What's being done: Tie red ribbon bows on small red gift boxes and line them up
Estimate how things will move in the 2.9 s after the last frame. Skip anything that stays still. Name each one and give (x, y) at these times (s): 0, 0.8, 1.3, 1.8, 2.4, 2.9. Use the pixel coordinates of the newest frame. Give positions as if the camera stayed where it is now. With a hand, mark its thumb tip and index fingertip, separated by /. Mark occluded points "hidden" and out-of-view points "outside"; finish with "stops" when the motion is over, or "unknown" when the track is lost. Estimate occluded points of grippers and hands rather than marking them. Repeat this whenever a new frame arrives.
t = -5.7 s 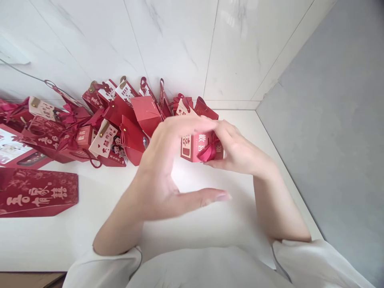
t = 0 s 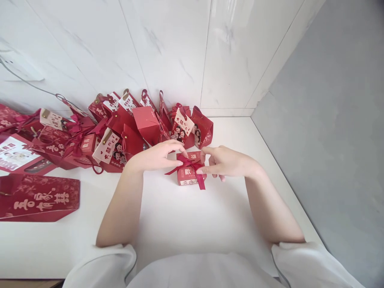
left hand: (184, 162)/(187, 158) (187, 169)/(188, 162) (192, 170)/(187, 169) unknown
right hand: (199, 172)/(205, 168) (202, 170)/(208, 172) (201, 168)/(207, 174) (200, 163)/(211, 170) (201, 163)/(215, 169) (202, 153)/(206, 161)

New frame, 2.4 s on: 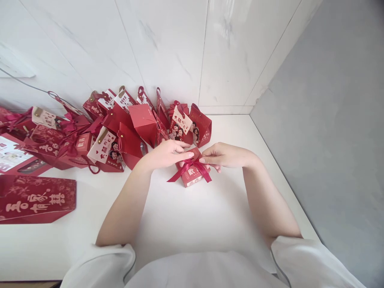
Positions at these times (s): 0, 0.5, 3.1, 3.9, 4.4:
left hand: (196, 155)/(184, 167) (196, 156)/(183, 161) (188, 167)/(179, 169) (187, 158)/(180, 166) (186, 159)/(182, 165)
right hand: (199, 162)/(213, 168) (200, 151)/(204, 159) (205, 167)/(204, 173) (196, 150)/(195, 153) (182, 187)/(183, 187)

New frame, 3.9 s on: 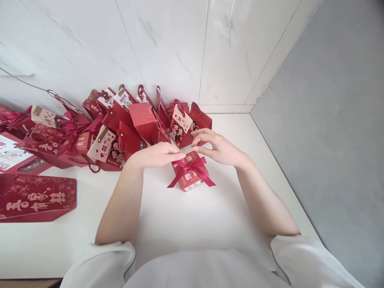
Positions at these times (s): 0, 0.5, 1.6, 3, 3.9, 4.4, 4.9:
small red gift box with ribbon bow: (190, 171) (189, 165) hidden (188, 166) (186, 154) (184, 151) (185, 151)
right hand: (196, 149)/(195, 152) (182, 186)/(182, 186) (196, 219)/(189, 204) (197, 182)/(190, 153) unknown

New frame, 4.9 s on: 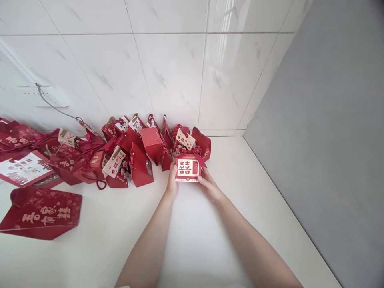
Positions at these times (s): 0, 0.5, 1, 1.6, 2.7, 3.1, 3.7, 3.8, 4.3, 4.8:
right hand: (199, 176)/(198, 158) (198, 176)/(196, 162) (198, 175)/(200, 159) (198, 174)/(200, 159) (198, 175)/(200, 162) (208, 168)/(201, 160) stops

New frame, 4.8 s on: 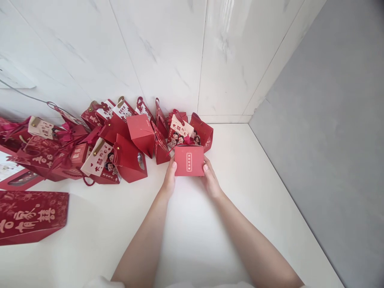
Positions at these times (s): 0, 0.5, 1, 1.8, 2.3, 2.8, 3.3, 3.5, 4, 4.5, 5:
small red gift box with ribbon bow: (189, 161) (189, 161) (189, 161) (193, 161) (192, 166) (189, 164) (190, 164) (190, 163) (190, 163) (190, 164) (175, 162)
left hand: (174, 161)/(181, 154) (174, 161)/(181, 154) (174, 161)/(181, 153) (176, 161)/(176, 153) (180, 170)/(185, 156) (174, 163)/(182, 156) (174, 163)/(180, 153) (174, 163)/(180, 153) (175, 163)/(180, 154) (174, 163)/(180, 156) (157, 160)/(176, 154)

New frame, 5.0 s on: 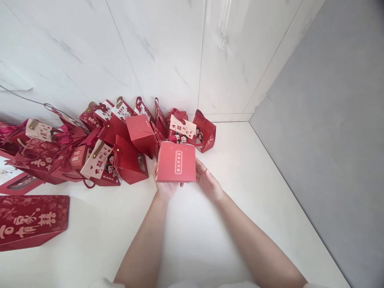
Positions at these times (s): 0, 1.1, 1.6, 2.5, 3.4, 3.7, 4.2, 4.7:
small red gift box with ribbon bow: (176, 162) (195, 160) (205, 159) (200, 161) (197, 175) (198, 167) stops
left hand: (158, 160)/(177, 154) (193, 169)/(196, 169) (196, 174)/(188, 155) (170, 165)/(193, 163) (190, 181)/(194, 166) (200, 181)/(186, 159) stops

